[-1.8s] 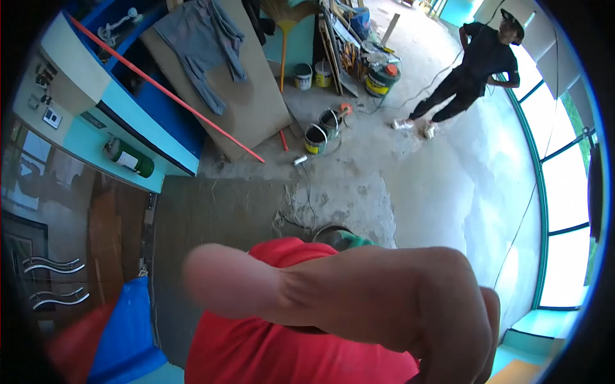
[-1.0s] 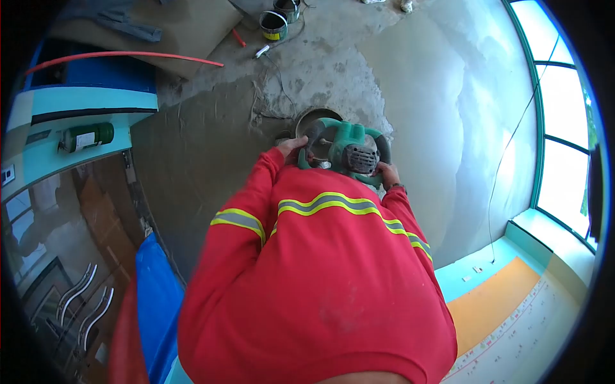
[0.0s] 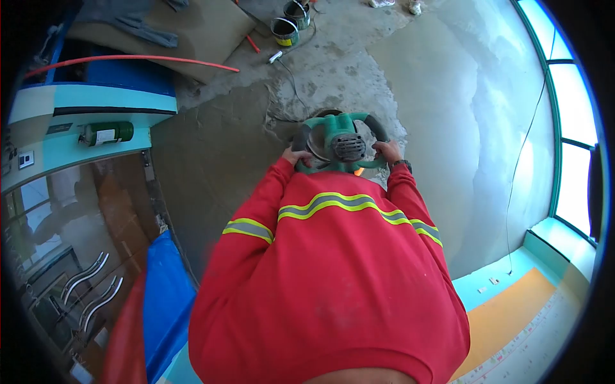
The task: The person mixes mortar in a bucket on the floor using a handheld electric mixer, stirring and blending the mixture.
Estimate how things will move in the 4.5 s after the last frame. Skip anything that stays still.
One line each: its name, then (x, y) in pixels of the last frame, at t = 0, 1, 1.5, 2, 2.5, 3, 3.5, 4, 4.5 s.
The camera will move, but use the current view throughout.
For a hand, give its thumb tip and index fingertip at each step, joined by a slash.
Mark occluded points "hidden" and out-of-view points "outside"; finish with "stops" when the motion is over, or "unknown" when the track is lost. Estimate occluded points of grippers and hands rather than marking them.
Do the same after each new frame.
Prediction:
green handheld electric mixer: (342, 142) (326, 153) (339, 161) (350, 157) (354, 156) (355, 161) (356, 157) (351, 157) (352, 153)
left hand: (309, 154)/(306, 155) (297, 173)/(299, 178) (309, 173)/(309, 174) (313, 164)/(312, 162) (318, 163)/(318, 159) (318, 167)/(319, 162) (287, 177)/(285, 177) (296, 176)/(291, 176) (296, 173)/(291, 173)
right hand: (375, 145)/(377, 149) (369, 143)/(370, 144) (379, 160)/(379, 159) (390, 165)/(391, 166) (387, 166)/(389, 168) (386, 165)/(388, 168) (385, 162)/(386, 166) stops

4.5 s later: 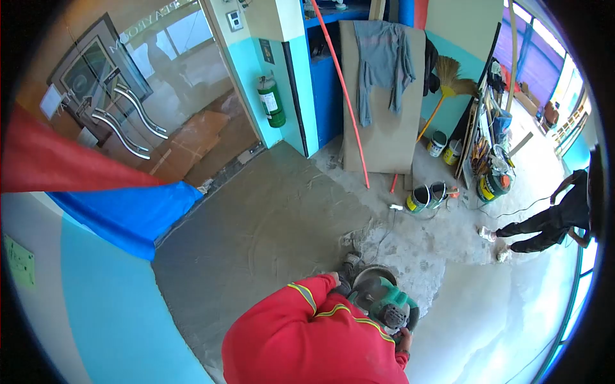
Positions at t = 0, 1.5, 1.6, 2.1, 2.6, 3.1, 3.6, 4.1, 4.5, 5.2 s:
left hand: (340, 284)/(337, 281) (366, 273)/(363, 280) (371, 277)/(368, 284) (373, 292)/(369, 292) stops

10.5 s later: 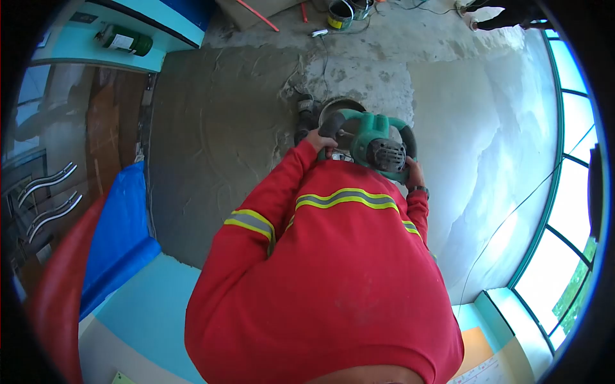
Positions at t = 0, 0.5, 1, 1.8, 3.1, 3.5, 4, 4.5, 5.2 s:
left hand: (335, 144)/(334, 141) (335, 147)/(332, 142) (334, 148)/(333, 145) (331, 149)/(329, 144) (327, 145)/(326, 141) (328, 141)/(328, 135) (324, 146)/(323, 142) (330, 140)/(318, 127) (289, 127)/(291, 129)

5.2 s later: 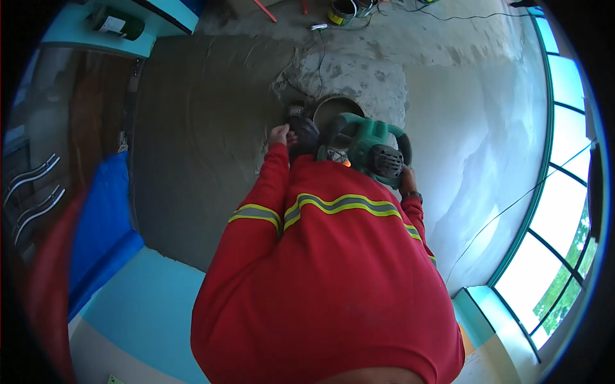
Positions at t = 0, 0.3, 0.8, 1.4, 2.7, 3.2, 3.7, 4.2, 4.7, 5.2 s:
green handheld electric mixer: (375, 152) (372, 149) (367, 142) (358, 133) (365, 139) (369, 139) (366, 139) (361, 141) (358, 141) (360, 146)
left hand: (286, 125)/(287, 128) (266, 145)/(262, 147) (286, 138)/(284, 135) (311, 102)/(312, 105) (361, 100)/(346, 113) (364, 100)/(346, 106) (356, 98)/(340, 104) (355, 100)/(338, 108) (345, 97)/(332, 107) (349, 101)/(332, 114)
right hand: (399, 164)/(396, 170) (397, 162)/(395, 166) (397, 160)/(397, 164) (397, 153)/(396, 157) (398, 156)/(400, 158) (404, 159)/(402, 161) (407, 158)/(408, 160) (401, 154)/(402, 154) stops

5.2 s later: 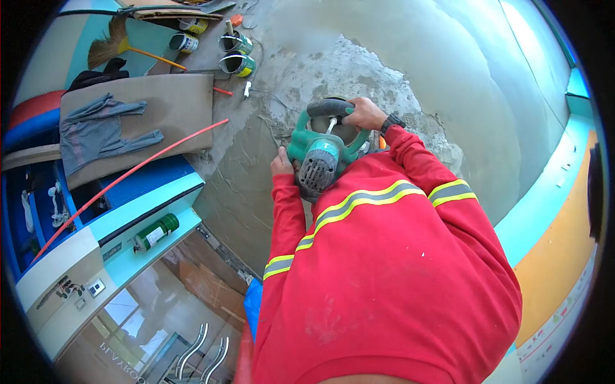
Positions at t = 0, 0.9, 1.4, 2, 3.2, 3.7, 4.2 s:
green handheld electric mixer: (321, 156) (324, 153) (321, 152) (314, 155) (314, 159) (314, 162) (313, 166)
left hand: (280, 146)/(290, 159) (280, 139)/(291, 155) (278, 141)/(290, 155) (274, 149)/(286, 161) (275, 153)/(285, 164) (276, 156)/(287, 168) (276, 163)/(289, 174)
right hand: (348, 120)/(347, 115) (351, 117)/(350, 112) (348, 116)/(348, 112) (327, 110)/(337, 109) (324, 112)/(335, 116) (321, 114)/(332, 118) (315, 119)/(328, 121)

